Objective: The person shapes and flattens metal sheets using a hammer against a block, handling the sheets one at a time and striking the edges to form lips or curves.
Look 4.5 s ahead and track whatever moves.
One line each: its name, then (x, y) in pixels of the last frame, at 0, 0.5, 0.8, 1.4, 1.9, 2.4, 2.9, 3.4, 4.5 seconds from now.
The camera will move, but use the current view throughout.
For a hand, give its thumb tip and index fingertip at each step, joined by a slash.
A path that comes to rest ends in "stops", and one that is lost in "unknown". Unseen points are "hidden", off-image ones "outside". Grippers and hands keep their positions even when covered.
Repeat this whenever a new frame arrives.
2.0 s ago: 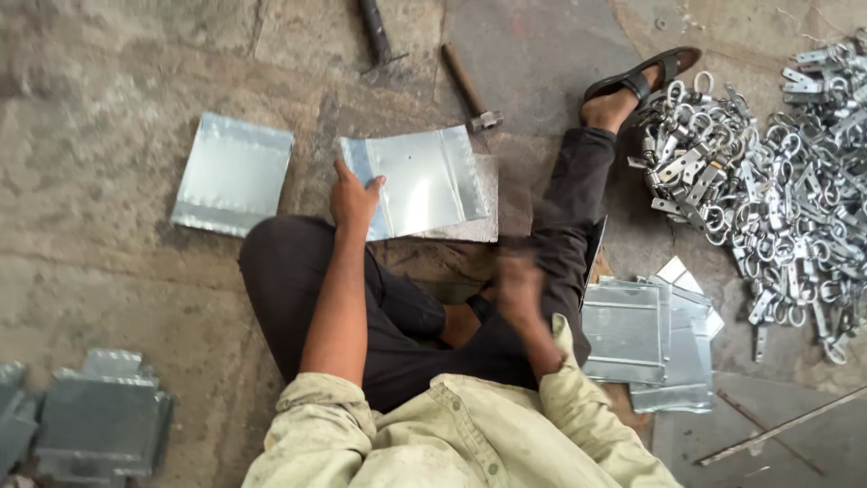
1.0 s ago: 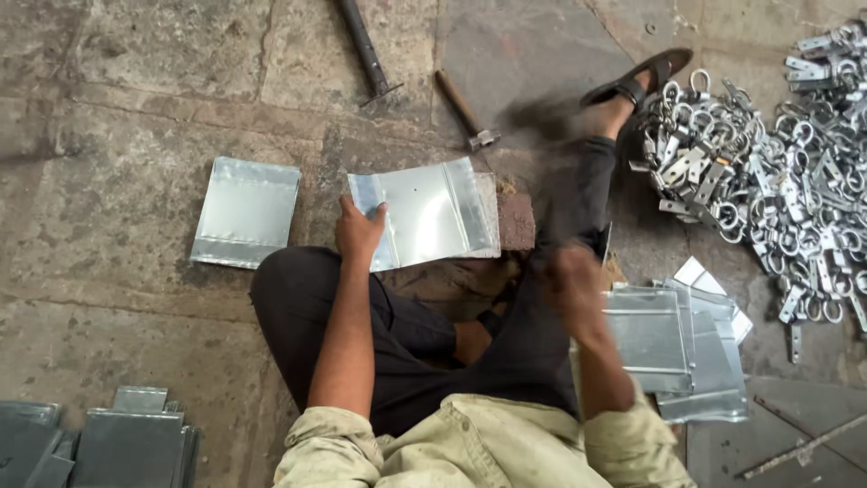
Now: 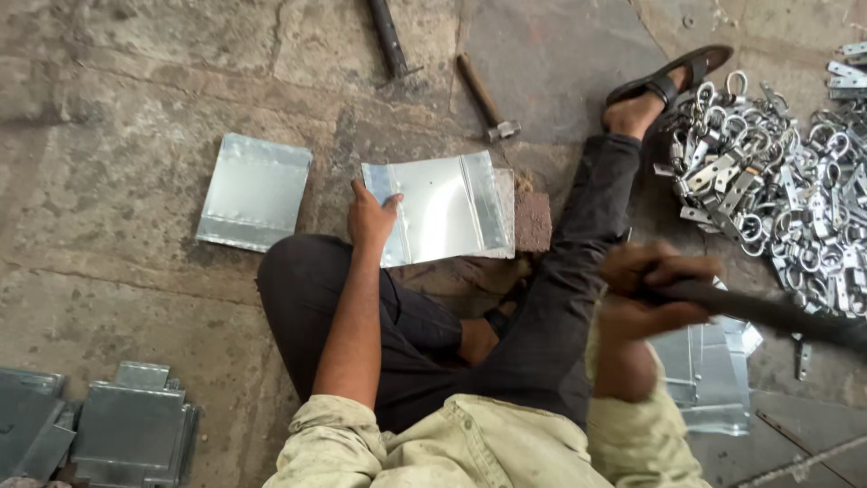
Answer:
galvanized metal sheet with a small hole: (435, 207) (437, 209) (438, 209) (437, 213) (439, 214) (434, 216) (438, 219) (439, 223) (445, 223)
ball-peen hammer with dark metal handle: (765, 310) (603, 165) (780, 316) (793, 239) (531, 189) (524, 197) (791, 262) (591, 150) (559, 182)
right hand: (676, 306)/(638, 273) (600, 245)/(579, 257) (683, 292)/(647, 252) (711, 279)/(660, 257) (542, 249)/(540, 252) (512, 247)/(514, 243) (680, 263)/(642, 233) (579, 222)/(563, 237) (544, 226)/(535, 224)

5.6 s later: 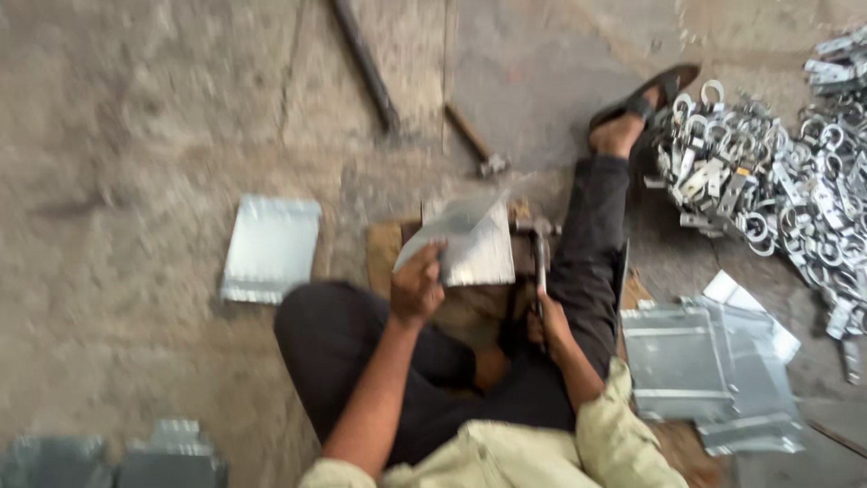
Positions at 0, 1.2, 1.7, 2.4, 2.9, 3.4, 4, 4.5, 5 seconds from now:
galvanized metal sheet with a small hole: (454, 230) (461, 220) (450, 242) (443, 242) (429, 234) (438, 232) (425, 221) (432, 228) (438, 232)
ball-peen hammer with dark metal handle: (540, 263) (548, 266) (534, 267) (532, 267) (534, 263) (539, 255) (533, 251) (513, 295) (778, 398)
left hand: (438, 275)/(436, 262) (456, 277)/(479, 261) (478, 284)/(483, 269) (416, 232)/(398, 229) (405, 243)/(385, 251) (405, 227)/(356, 210) (398, 237)/(351, 232) (403, 225)/(365, 225) (412, 227)/(372, 225)
right hand: (542, 288)/(535, 309) (529, 294)/(532, 308) (517, 296)/(522, 302) (516, 299)/(523, 294) (519, 294)/(525, 294) (537, 276)/(530, 282) (525, 282)/(532, 265) (509, 331)/(516, 337) (703, 375)/(656, 326)

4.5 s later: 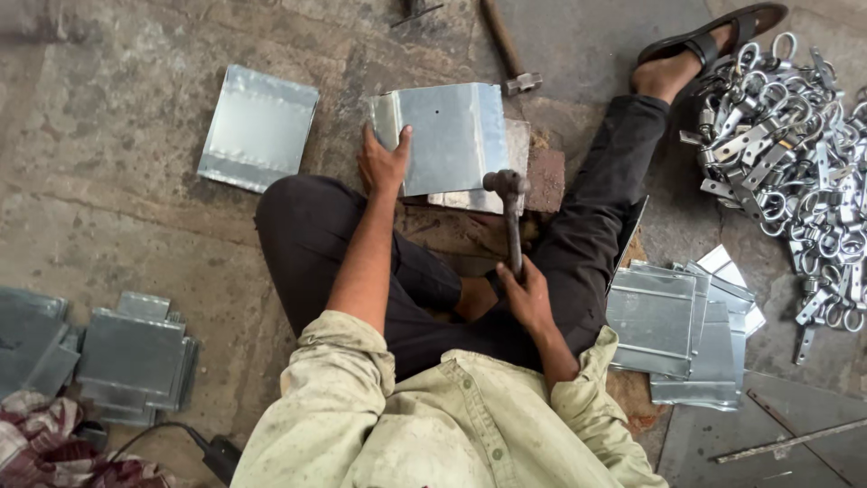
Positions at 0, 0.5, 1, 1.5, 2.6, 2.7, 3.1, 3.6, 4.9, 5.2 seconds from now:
galvanized metal sheet with a small hole: (439, 138) (445, 144) (445, 145) (448, 132) (451, 157) (452, 156) (453, 159) (456, 164) stops
ball-peen hammer with dark metal handle: (512, 228) (767, 380) (696, 192) (536, 202) (715, 280) (666, 254) (828, 267) (673, 133) (552, 155) (597, 150)
left hand: (409, 128)/(365, 119) (418, 132)/(373, 121) (418, 133)/(366, 124) (420, 127)/(365, 120) (425, 143)/(378, 130) (424, 143)/(378, 130) (425, 143)/(377, 128) (428, 148)/(381, 138) (430, 151)/(386, 146) (432, 149)/(386, 143)
right hand: (501, 263)/(505, 270) (697, 346)/(665, 291) (628, 258)/(618, 262) (545, 248)/(540, 257) (643, 264)/(626, 231) (604, 246)/(591, 221) (762, 283)/(717, 249) (609, 227)/(609, 230) (548, 173)/(550, 184) (565, 192)/(554, 203)

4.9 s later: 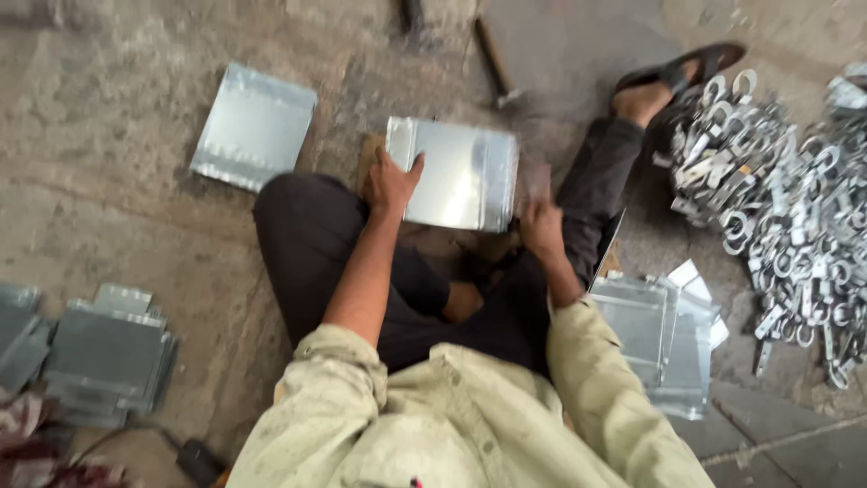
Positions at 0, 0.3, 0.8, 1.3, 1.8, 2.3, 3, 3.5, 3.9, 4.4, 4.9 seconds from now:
galvanized metal sheet with a small hole: (448, 174) (453, 171) (447, 166) (446, 161) (442, 145) (441, 143) (440, 135) (446, 172) (450, 186) (442, 165) (458, 170)
ball-peen hammer with dark metal handle: (539, 169) (581, 168) (521, 175) (557, 179) (524, 204) (531, 198) (506, 218) (545, 217) (553, 214) (562, 211) (535, 209)
left hand: (424, 158)/(380, 150) (425, 156)/(379, 147) (421, 145)/(374, 138) (419, 140)/(372, 135) (414, 130)/(369, 127) (411, 125)/(368, 125) (413, 127)/(368, 118) (424, 173)/(388, 119) (422, 153)/(406, 143) (440, 208)/(431, 211) (429, 147)/(390, 122)
right hand: (536, 186)/(536, 197) (550, 205)/(539, 215) (529, 208)/(531, 213) (543, 229)/(536, 242) (524, 236)/(524, 242) (529, 242)/(527, 255) (514, 250)/(513, 264) (545, 247)/(529, 266) (550, 244)/(534, 261) (557, 236)/(540, 255) (527, 245)/(524, 253)

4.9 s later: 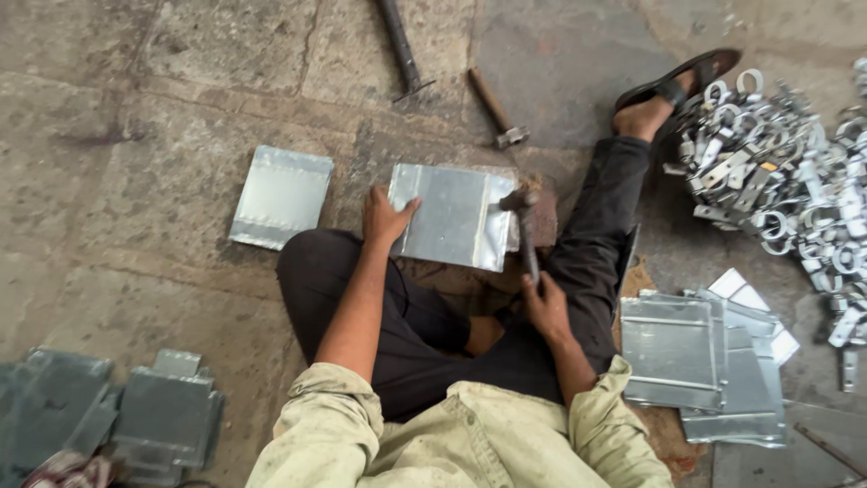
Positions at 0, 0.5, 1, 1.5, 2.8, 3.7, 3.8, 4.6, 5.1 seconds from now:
ball-peen hammer with dark metal handle: (527, 240) (520, 240) (740, 264) (683, 142) (779, 226) (523, 224) (539, 209) (616, 176) (550, 222)
left hand: (419, 200)/(383, 185) (428, 203)/(391, 201) (424, 205)/(393, 209) (421, 206)/(392, 213) (424, 201)/(395, 209) (418, 197)/(393, 206) (416, 198)/(388, 201) (420, 197)/(383, 195) (415, 195)/(380, 194)
right hand: (524, 275)/(525, 283) (522, 272)/(518, 285) (642, 268)/(610, 231) (626, 219)/(596, 226) (683, 256)/(637, 238) (548, 262)/(544, 267) (547, 250)/(543, 266) (599, 260)/(586, 278) (564, 266)/(554, 281)

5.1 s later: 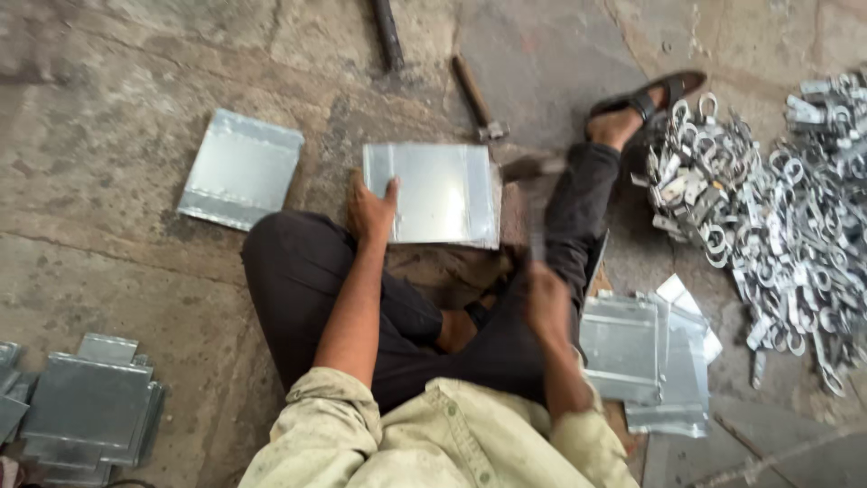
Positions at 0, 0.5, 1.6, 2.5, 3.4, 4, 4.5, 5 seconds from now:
galvanized metal sheet with a small hole: (428, 194) (426, 193) (421, 192) (424, 195) (419, 208) (416, 211) (419, 176) (411, 182)
ball-peen hammer with dark metal handle: (535, 220) (518, 251) (678, 309) (506, 266) (556, 189) (484, 190) (497, 209) (492, 223)
left hand: (399, 181)/(360, 176) (394, 179)/(356, 171) (398, 182)/(357, 175) (397, 179)/(359, 175) (390, 197)/(351, 188) (387, 193)/(353, 193) (386, 168)/(346, 164) (382, 162)/(349, 171)
right hand: (547, 264)/(534, 278) (543, 283)/(531, 285) (579, 309)/(563, 297) (511, 301)/(509, 315) (530, 239)/(518, 247) (498, 220)/(499, 230) (495, 251)/(497, 259) (496, 259)/(493, 272)

